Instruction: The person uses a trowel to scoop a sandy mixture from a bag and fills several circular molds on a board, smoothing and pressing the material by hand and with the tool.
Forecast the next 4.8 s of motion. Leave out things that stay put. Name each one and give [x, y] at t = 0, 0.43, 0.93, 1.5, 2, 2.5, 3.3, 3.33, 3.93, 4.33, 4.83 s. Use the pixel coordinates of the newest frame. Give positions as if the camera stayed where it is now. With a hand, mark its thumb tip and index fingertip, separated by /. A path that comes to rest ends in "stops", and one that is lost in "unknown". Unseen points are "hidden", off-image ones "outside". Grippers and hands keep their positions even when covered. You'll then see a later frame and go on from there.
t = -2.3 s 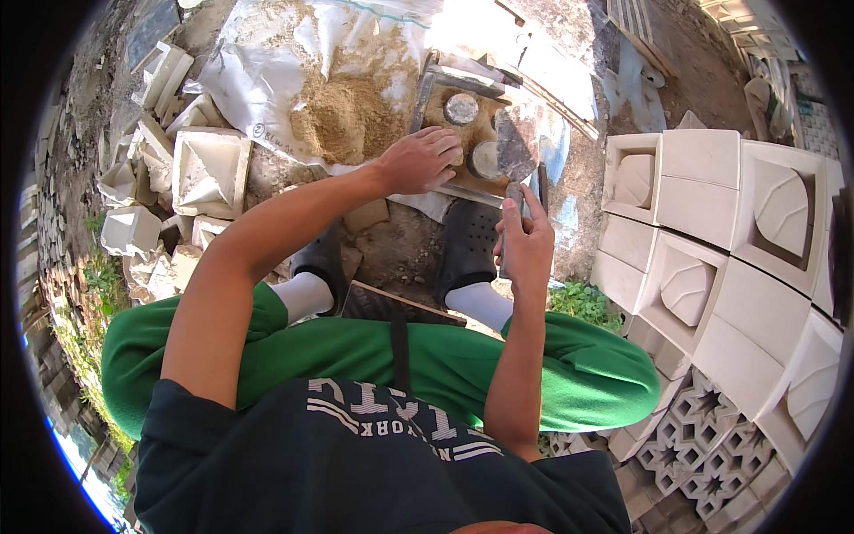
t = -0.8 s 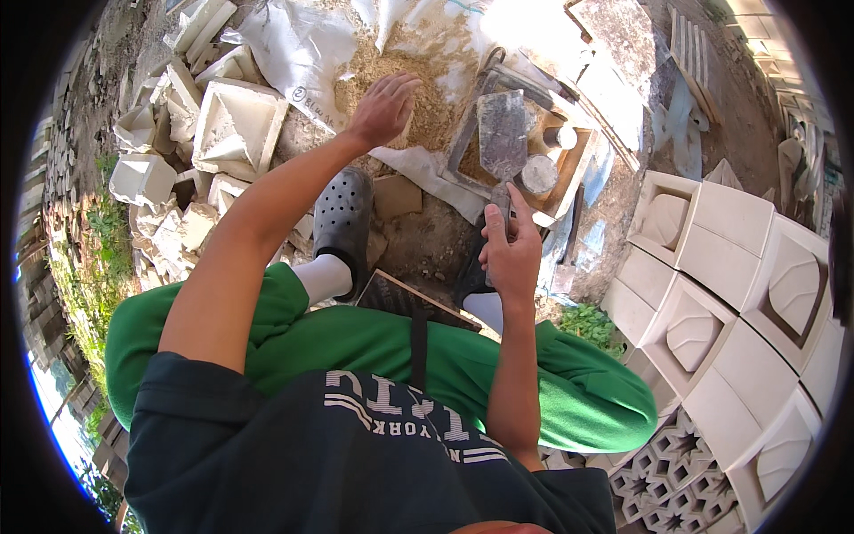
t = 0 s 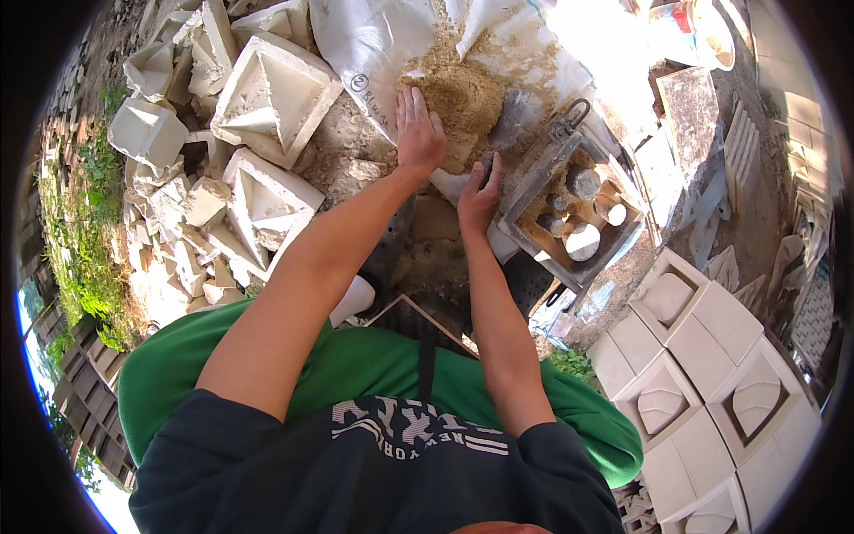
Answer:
metal trowel: [500, 136] [473, 145] [453, 137] [492, 145] [591, 239] [579, 220] [595, 244] [591, 243] [615, 257] [614, 250] [607, 250]
left hand: [435, 114]/[412, 89] [437, 106]/[423, 91] [428, 85]/[425, 74] [406, 64]/[415, 64] [574, 134]/[577, 120] [567, 144]/[574, 126] [572, 173]/[585, 147] [572, 177]/[586, 150] [547, 227]/[571, 207] [543, 240]/[580, 205] [538, 250]/[571, 209]
right hand: [478, 164]/[500, 153] [460, 173]/[470, 160] [447, 163]/[453, 150] [490, 183]/[494, 162] [576, 271]/[584, 258] [569, 251]/[579, 238] [570, 269]/[587, 256] [566, 268]/[583, 256] [582, 287]/[597, 274] [583, 282]/[597, 268] [580, 279]/[592, 266]

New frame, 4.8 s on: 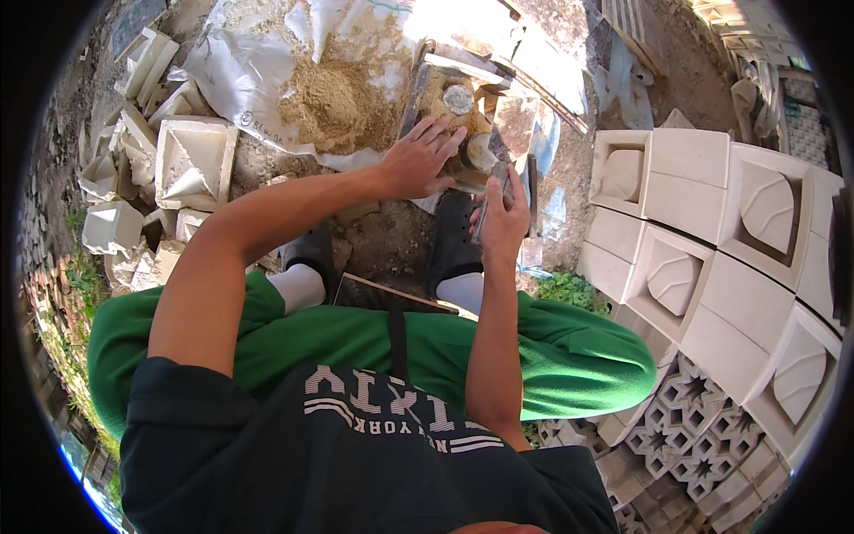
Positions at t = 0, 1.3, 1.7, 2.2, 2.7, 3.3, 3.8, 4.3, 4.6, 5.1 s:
metal trowel: [508, 144] [507, 145] [517, 148] [506, 144] [511, 143] [496, 130] [380, 135] [347, 138] [362, 102] [355, 131]
left hand: [452, 182]/[459, 130] [441, 133]/[444, 127] [440, 124]/[440, 87] [433, 174]/[418, 148] [459, 167]/[459, 139] [434, 152]/[430, 146] [331, 79]/[329, 58] [326, 107]/[325, 88] [316, 109]/[304, 91] [326, 114]/[307, 102]
right hand: [492, 180]/[508, 168] [492, 177]/[506, 166] [501, 180]/[514, 172] [490, 176]/[504, 166] [498, 176]/[511, 167] [478, 165]/[499, 151] [358, 173]/[380, 157] [340, 180]/[354, 161] [362, 140]/[372, 124] [356, 161]/[362, 148]

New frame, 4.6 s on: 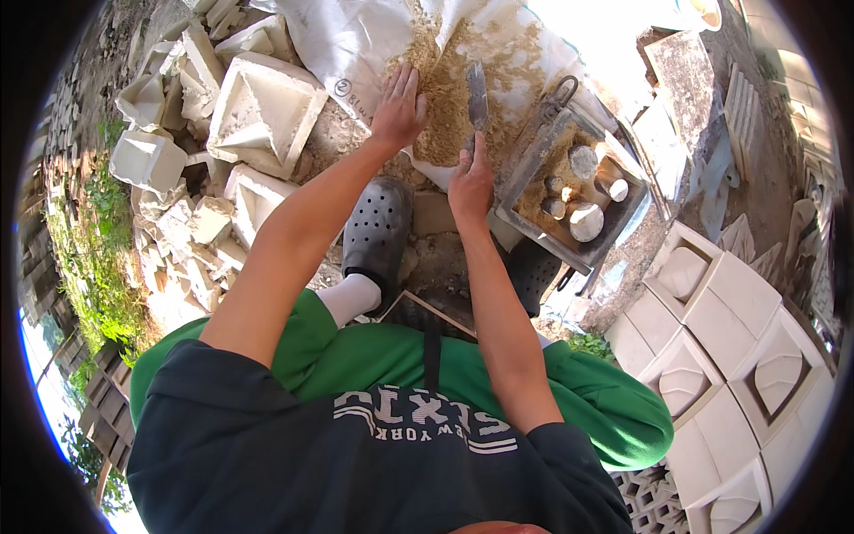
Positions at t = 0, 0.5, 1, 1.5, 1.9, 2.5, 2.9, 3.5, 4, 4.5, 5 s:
metal trowel: [478, 112] [459, 139] [450, 145] [448, 136] [530, 165] [614, 233] [606, 222] [611, 231] [597, 251] [604, 235] [636, 251]
left hand: [421, 97]/[413, 70] [431, 106]/[412, 83] [435, 99]/[419, 81] [383, 90]/[395, 83] [458, 57]/[467, 53] [593, 171]/[601, 150] [592, 169]/[602, 150] [571, 140]/[577, 116] [548, 153]/[555, 124] [566, 189]/[553, 151] [591, 213]/[569, 189]
right hand: [465, 154]/[480, 139] [451, 173]/[459, 158] [444, 167]/[448, 152] [451, 168]/[454, 150] [531, 211]/[530, 186] [599, 260]/[607, 247] [589, 248]/[602, 238] [584, 263]/[603, 251] [564, 277]/[581, 268] [574, 266]/[590, 257] [604, 279]/[618, 269]

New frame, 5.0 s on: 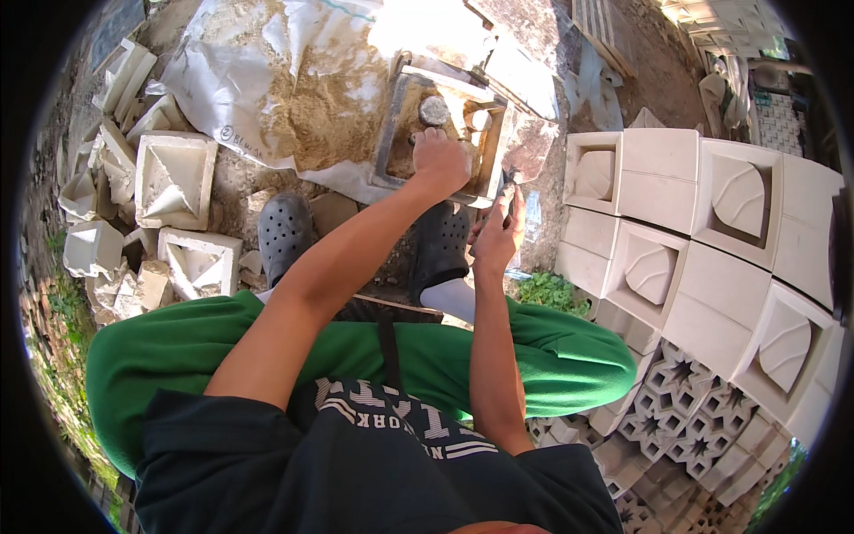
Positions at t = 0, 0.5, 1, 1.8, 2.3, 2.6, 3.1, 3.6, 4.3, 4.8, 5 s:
metal trowel: [520, 163] [545, 165] [535, 161] [452, 138] [385, 146] [369, 160] [357, 150] [361, 113] [295, 91] [327, 98] [307, 139]
white woven sack: [283, 77] [283, 77] [283, 77] [283, 77] [280, 87] [280, 86] [279, 83] [274, 80] [264, 83] [273, 70] [275, 69]
left hand: [468, 154]/[442, 145] [475, 174]/[465, 133] [475, 194]/[475, 160] [346, 127]/[339, 120] [298, 143]/[301, 154] [298, 141]/[303, 148] [299, 144]/[302, 153] [264, 127]/[268, 137] [246, 124]/[252, 139] [261, 128]/[271, 133] [261, 133]/[270, 141]
right hand: [500, 199]/[515, 189] [523, 200]/[536, 190] [514, 194]/[525, 184] [443, 183]/[460, 167] [382, 188]/[397, 169] [355, 201]/[376, 181] [333, 190]/[354, 170] [344, 152]/[362, 133] [315, 119]/[311, 99] [343, 147]/[338, 118] [336, 176]/[332, 148]

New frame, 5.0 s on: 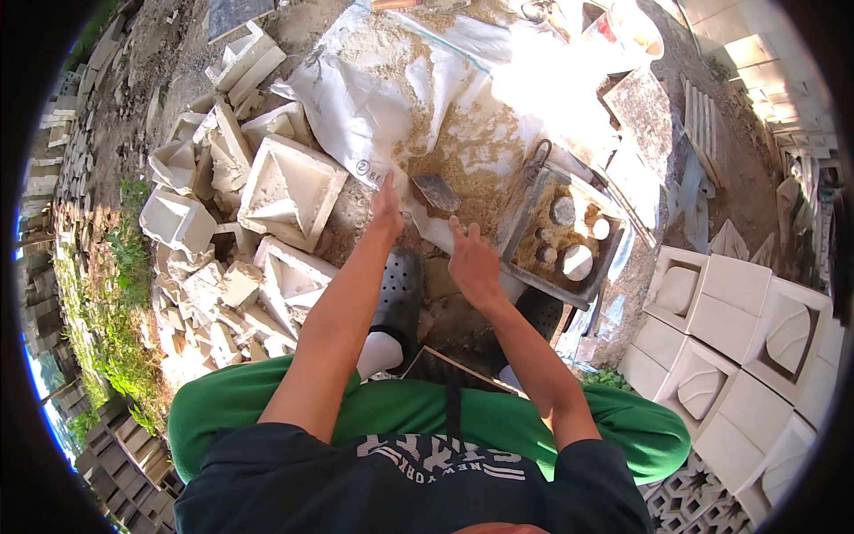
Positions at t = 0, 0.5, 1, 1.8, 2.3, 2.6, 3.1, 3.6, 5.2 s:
metal trowel: [440, 199] [499, 196] [465, 205] [450, 204] [441, 198] [449, 199] [563, 238] [599, 268] [599, 257]
left hand: [388, 172]/[392, 181] [407, 179]/[411, 191] [399, 181]/[410, 181] [417, 167]/[438, 164] [384, 178]/[392, 180] [374, 184]/[358, 181] [492, 159]/[491, 151] [548, 208]/[549, 192] [570, 259]/[575, 227]
right hand: [460, 243]/[462, 215] [480, 228]/[496, 217] [463, 242]/[472, 226] [455, 226]/[454, 217] [454, 227]/[449, 217] [466, 231]/[460, 220] [568, 280]/[560, 263] [593, 299]/[593, 289] [608, 284]/[592, 290]

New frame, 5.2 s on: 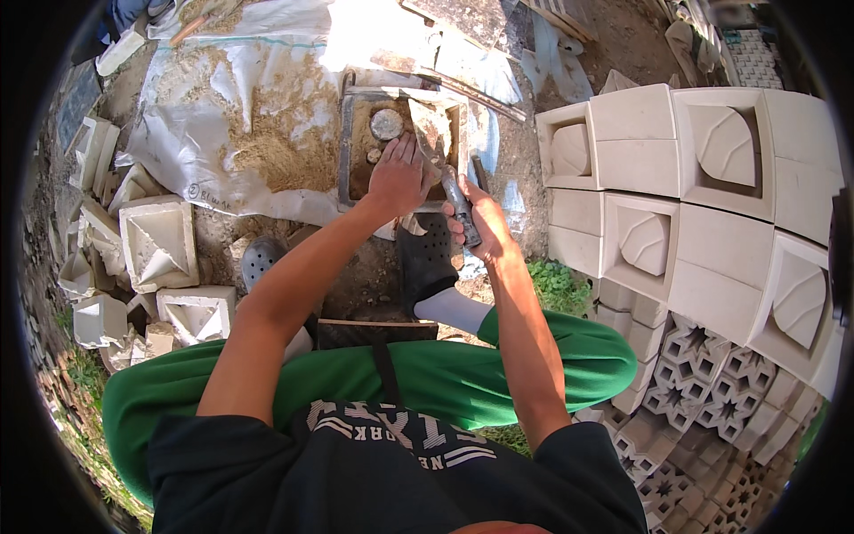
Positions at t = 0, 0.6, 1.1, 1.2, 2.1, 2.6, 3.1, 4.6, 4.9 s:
metal trowel: [442, 154] [472, 160] [484, 179] [476, 175] [463, 173] [333, 163] [324, 192] [275, 178] [297, 163]
left hand: [426, 171]/[416, 138] [452, 174]/[435, 152] [450, 197]/[441, 185] [447, 201]/[440, 184] [461, 222]/[457, 185] [226, 220]/[222, 214] [249, 153]/[241, 130] [232, 181]/[225, 167] [232, 189]/[221, 178]
right hand: [465, 175]/[452, 190] [496, 183]/[468, 187] [514, 199]/[477, 195] [509, 200]/[475, 197] [494, 193]/[464, 191] [343, 205]/[359, 183] [328, 235]/[337, 211] [307, 224]/[291, 191] [320, 222]/[309, 185]

